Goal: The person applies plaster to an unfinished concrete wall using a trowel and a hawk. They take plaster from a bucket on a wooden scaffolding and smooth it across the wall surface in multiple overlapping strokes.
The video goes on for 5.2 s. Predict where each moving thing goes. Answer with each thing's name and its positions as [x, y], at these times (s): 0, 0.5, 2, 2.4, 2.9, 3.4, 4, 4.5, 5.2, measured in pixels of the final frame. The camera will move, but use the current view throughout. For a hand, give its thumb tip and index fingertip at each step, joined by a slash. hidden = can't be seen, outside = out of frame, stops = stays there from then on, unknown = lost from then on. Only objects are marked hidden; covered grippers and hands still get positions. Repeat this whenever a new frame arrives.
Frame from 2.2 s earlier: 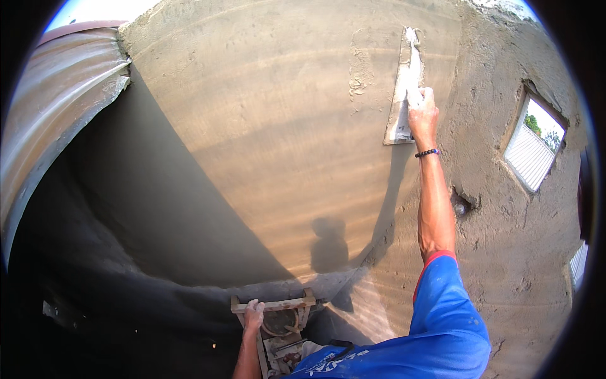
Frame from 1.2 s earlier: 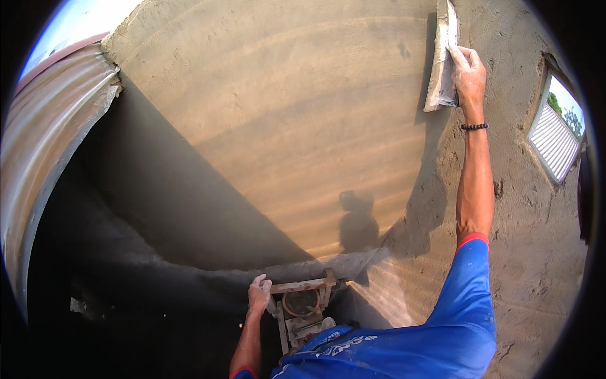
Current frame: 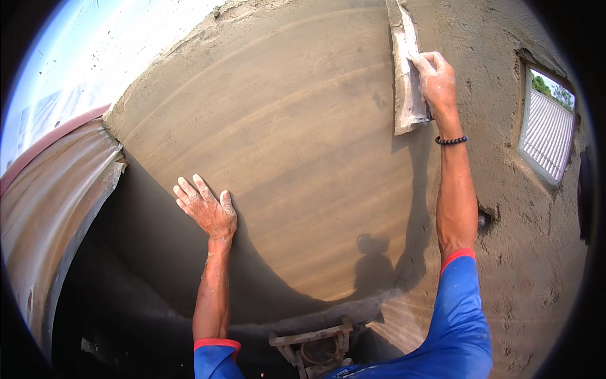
long rectangular plastering trowel: [408, 68] [288, 189] [355, 126] [428, 121] [421, 191] [312, 208] [284, 188] [372, 90] [372, 242]
left hand: [226, 189]/[194, 176] [207, 254]/[174, 245] [238, 182]/[206, 163] [248, 179]/[217, 160] [246, 182]/[215, 161] [231, 189]/[198, 170] [207, 198]/[175, 182] [242, 327]/[223, 323] [287, 355]/[276, 352]
right hand: [413, 56]/[415, 66] [314, 196]/[310, 177] [376, 144]/[381, 132] [432, 120]/[437, 124] [424, 202]/[428, 198] [336, 209]/[339, 193] [298, 201]/[294, 183] [360, 69]/[365, 65] [375, 249]/[378, 244]

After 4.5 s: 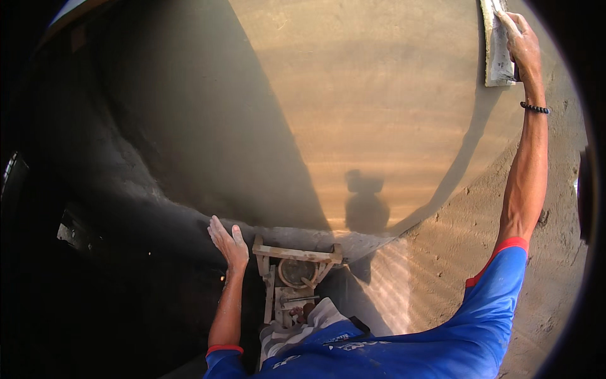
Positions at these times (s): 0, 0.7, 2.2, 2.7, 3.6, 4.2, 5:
long rectangular plastering trowel: [497, 38] [422, 176] [261, 205] [288, 230] [239, 255] [258, 280] [284, 285]
left hand: [235, 227]/[213, 217] [266, 272]/[254, 265] [243, 262]/[233, 250] [244, 261]/[237, 250] [252, 261]/[251, 255] [260, 281]/[254, 281] [278, 281]/[281, 282]
right hand: [499, 17]/[499, 18] [423, 184]/[426, 180] [271, 210]/[275, 204] [288, 234]/[286, 230] [253, 261]/[252, 256] [311, 279]/[313, 272] [317, 286]/[316, 281]

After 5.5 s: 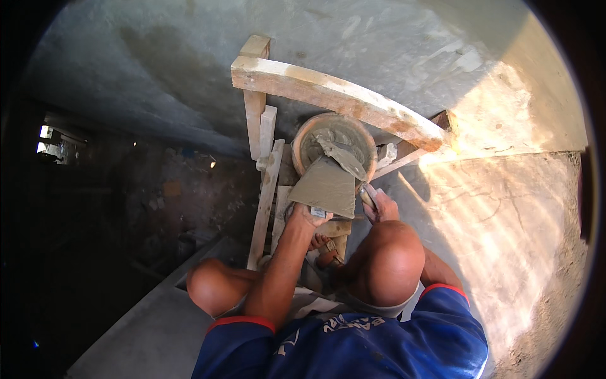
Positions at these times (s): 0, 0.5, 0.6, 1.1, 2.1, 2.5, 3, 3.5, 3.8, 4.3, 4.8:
long rectangular plastering trowel: [326, 185] [320, 181] [321, 183] [328, 192] [325, 191] [314, 186] [294, 199] [303, 219] [292, 211] [307, 206] [286, 172]
small wooden-handled scooping trowel: [348, 165] [389, 187] [378, 179] [361, 172] [373, 160] [372, 215] [349, 190] [351, 168] [357, 164] [362, 176] [380, 184]
left hand: [311, 177]/[324, 173] [303, 176]/[316, 172] [305, 179]/[317, 174] [309, 185]/[321, 184] [319, 187]/[316, 183] [323, 174]/[312, 171] [311, 193]/[300, 187] [310, 215]/[301, 206] [301, 205]/[292, 199] [306, 211]/[303, 198] [281, 186]/[272, 165]
right hand: [364, 206]/[366, 187] [401, 232]/[402, 217] [398, 224]/[401, 207] [377, 207]/[376, 192] [394, 197]/[393, 180] [405, 227]/[400, 215] [383, 208]/[375, 193] [375, 194]/[370, 180] [374, 202]/[373, 185] [365, 200]/[366, 184] [400, 201]/[399, 187]

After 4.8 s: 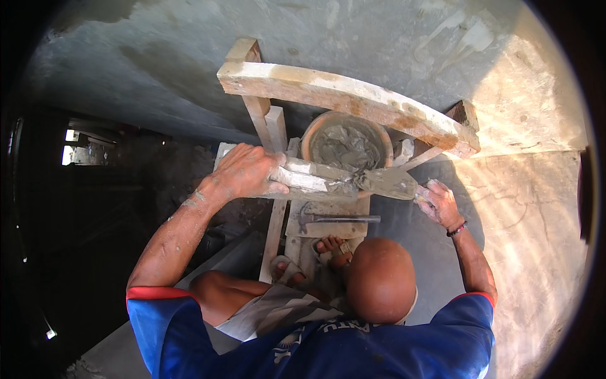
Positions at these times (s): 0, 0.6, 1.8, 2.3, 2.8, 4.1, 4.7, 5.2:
long rectangular plastering trowel: [289, 175] [308, 196] [260, 192] [299, 183] [337, 171] [297, 135] [452, 171] hidden
small wooden-handled scooping trowel: [395, 185] [367, 146] [353, 162] [350, 168] [370, 157] hidden hidden hidden
left hand: [282, 190]/[275, 168] [300, 207]/[294, 184] [257, 174]/[256, 190] [286, 172]/[299, 181] [323, 169]/[344, 164] [269, 137]/[303, 110] [448, 161]/[445, 141] unknown
right hand: [418, 204]/[416, 189] [393, 179]/[389, 164] [367, 177]/[374, 175] [366, 177]/[366, 184] [394, 205]/[393, 195] [380, 189]/[372, 181] [505, 234]/[488, 208] unknown

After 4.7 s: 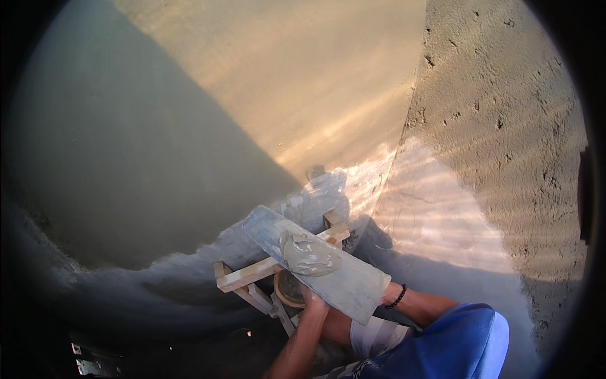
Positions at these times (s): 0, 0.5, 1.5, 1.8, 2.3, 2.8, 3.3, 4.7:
long rectangular plastering trowel: [317, 264] [376, 218] [364, 202] [345, 181] [343, 91] outside [335, 167] outside
left hand: [307, 267]/[311, 256] [362, 211]/[373, 206] [247, 322]/[263, 324] [223, 363]/[237, 365] [234, 349]/[243, 350] [234, 354]/[246, 354] outside [253, 375]/[259, 374]
right hand: [348, 263]/[330, 266] [411, 237]/[386, 239] [367, 212]/[351, 203] [357, 189]/[344, 183] [365, 100]/[349, 104] outside [352, 172]/[340, 175] outside/[426, 2]

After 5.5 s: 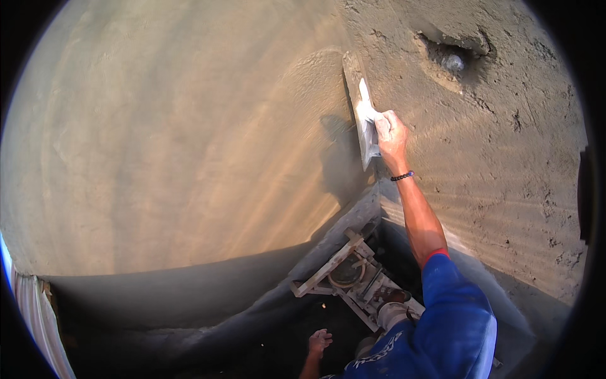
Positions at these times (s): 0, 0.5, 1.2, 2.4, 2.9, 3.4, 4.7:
long rectangular plastering trowel: [363, 111] [294, 155] [344, 68] [308, 206] [362, 127] [304, 224] [331, 186]
left hand: [324, 330]/[326, 329] [323, 333]/[326, 333] [330, 321]/[334, 320] [342, 307]/[343, 307] [341, 311]/[343, 311] [342, 305]/[344, 304] [325, 282]/[311, 276]
right hand: [378, 116]/[379, 118] [317, 166]/[324, 166] [356, 59]/[355, 63] [334, 196]/[341, 191] [375, 133]/[375, 135] [321, 222]/[326, 219] [344, 196]/[347, 196]

